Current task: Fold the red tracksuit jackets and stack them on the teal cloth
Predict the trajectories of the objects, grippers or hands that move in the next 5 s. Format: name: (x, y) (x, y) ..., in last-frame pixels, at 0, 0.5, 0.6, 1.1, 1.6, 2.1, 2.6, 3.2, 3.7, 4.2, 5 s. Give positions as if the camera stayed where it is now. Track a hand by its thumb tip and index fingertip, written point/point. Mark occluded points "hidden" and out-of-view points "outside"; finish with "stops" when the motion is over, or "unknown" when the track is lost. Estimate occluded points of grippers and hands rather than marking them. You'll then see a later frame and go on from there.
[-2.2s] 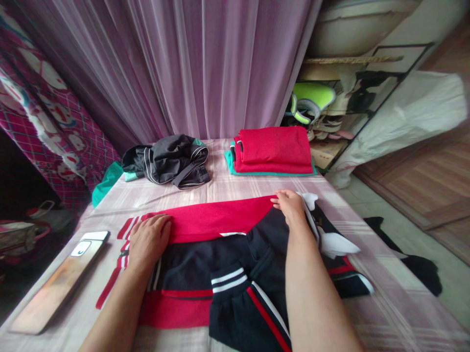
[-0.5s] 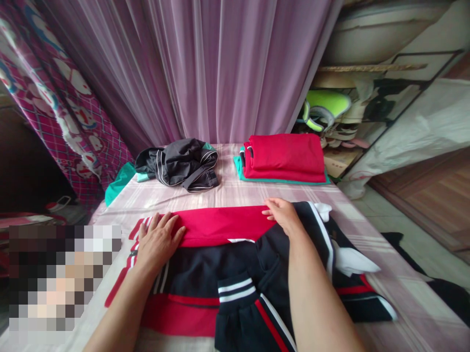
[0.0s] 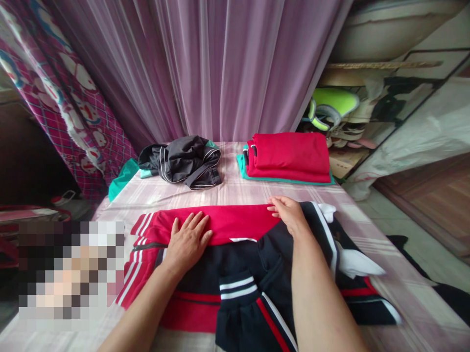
red and navy tracksuit jacket: (241, 264) (241, 263) (241, 263) (242, 264) (242, 264) (242, 263) (241, 264) (239, 261) (241, 257) (244, 260) (239, 254)
left hand: (210, 231)/(210, 218) (179, 223)/(175, 211) (179, 223)/(176, 211) (197, 226)/(195, 213) (195, 223)/(192, 210) (196, 225)/(192, 212) (196, 224)/(193, 213) (196, 225)/(199, 218) (201, 235)/(203, 227) (239, 288)/(234, 276) (163, 205)/(156, 212)
right hand: (269, 198)/(268, 199) (269, 198)/(268, 199) (270, 198)/(268, 200) (269, 198)/(268, 200) (271, 199)/(268, 200) (270, 199)/(268, 200) (269, 198)/(267, 200) (268, 203)/(263, 202) (295, 221)/(294, 209) (297, 221)/(292, 212) (302, 217)/(298, 216)

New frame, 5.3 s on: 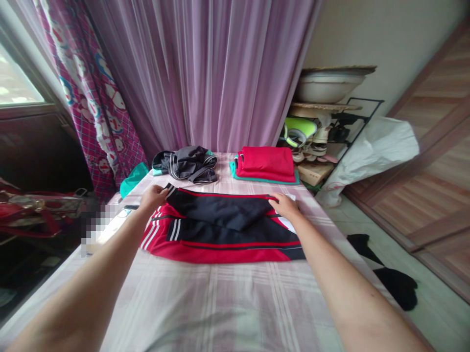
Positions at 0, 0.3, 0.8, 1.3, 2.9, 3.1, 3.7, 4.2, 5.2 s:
left hand: (170, 188)/(166, 193) (168, 199)/(163, 193) (169, 201)/(171, 202) (192, 206)/(193, 202) (202, 213)/(200, 203) (202, 213)/(200, 203) (203, 212)/(201, 203) (205, 212)/(202, 203) (205, 222)/(200, 211)
right hand: (269, 200)/(266, 195) (250, 213)/(246, 203) (246, 228)/(247, 232) (222, 210)/(219, 205) (286, 189)/(275, 183) (264, 190)/(259, 185) (272, 198)/(276, 194) (240, 213)/(241, 204) (239, 218)/(239, 210)

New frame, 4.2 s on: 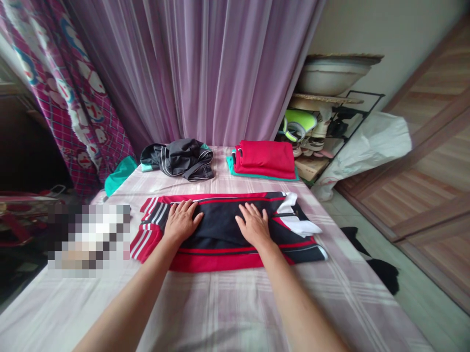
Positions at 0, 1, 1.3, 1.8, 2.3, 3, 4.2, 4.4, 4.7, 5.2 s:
left hand: (202, 213)/(198, 203) (202, 224)/(196, 211) (200, 225)/(195, 213) (200, 226)/(195, 213) (200, 226)/(196, 214) (221, 242)/(222, 227) (185, 224)/(183, 216) stops
right hand: (239, 213)/(240, 203) (239, 218)/(238, 210) (232, 223)/(231, 212) (250, 219)/(249, 209) (237, 226)/(235, 213) (232, 229)/(230, 218) (250, 221)/(251, 211) (258, 218)/(261, 209) (245, 221)/(243, 212) (241, 224)/(240, 212)

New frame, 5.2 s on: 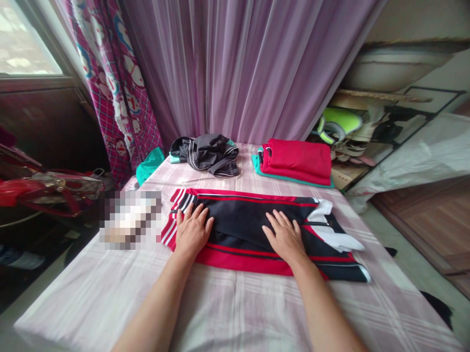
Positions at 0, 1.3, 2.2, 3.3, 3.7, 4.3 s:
left hand: (212, 218)/(209, 209) (201, 220)/(196, 207) (212, 213)/(209, 201) (242, 230)/(245, 219) (263, 246)/(266, 241) (266, 244)/(267, 242)
right hand: (267, 225)/(266, 213) (268, 226)/(265, 216) (255, 213)/(255, 204) (283, 215)/(282, 208) stops

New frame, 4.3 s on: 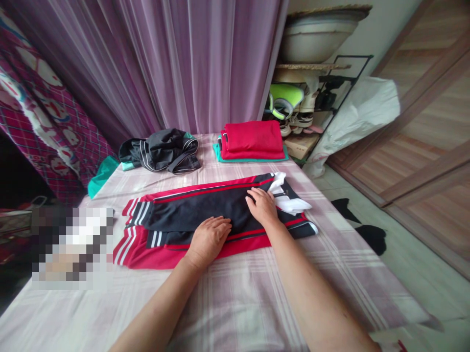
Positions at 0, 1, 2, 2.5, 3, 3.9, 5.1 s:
red and navy tracksuit jacket: (214, 217) (216, 219) (216, 218) (215, 221) (213, 222) (216, 223) (247, 216)
left hand: (229, 229)/(233, 227) (237, 242)/(241, 226) (238, 245)/(242, 227) (188, 223)/(180, 210) (147, 229)/(148, 219) (132, 250)/(125, 255) (240, 223)/(239, 215)
right hand: (248, 197)/(246, 192) (252, 194)/(255, 188) (239, 196)/(241, 187) (226, 216)/(226, 202) (217, 202)/(213, 196) (149, 205)/(148, 203) (233, 187)/(229, 178)

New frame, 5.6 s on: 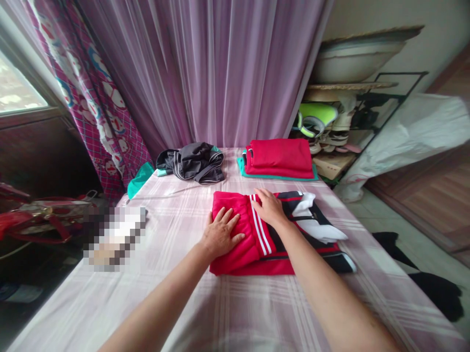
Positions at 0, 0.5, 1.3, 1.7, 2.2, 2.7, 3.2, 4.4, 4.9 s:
red and navy tracksuit jacket: (269, 234) (266, 235) (220, 231) (220, 230) (221, 220) (219, 220) (220, 220) (221, 216) (218, 219)
left hand: (245, 235)/(240, 216) (223, 204)/(222, 195) (186, 231)/(182, 235) (192, 223)/(188, 227) (193, 216)/(190, 212) (219, 230)/(220, 217) (195, 266)/(198, 230) (196, 206)/(189, 197) (200, 201)/(198, 189)
right hand: (254, 201)/(251, 192) (296, 194)/(307, 192) (233, 185)/(232, 184) (245, 226)/(248, 227) (252, 217)/(252, 213) (221, 234)/(222, 218) (251, 270)/(242, 234) (248, 204)/(251, 195) (231, 195)/(233, 183)

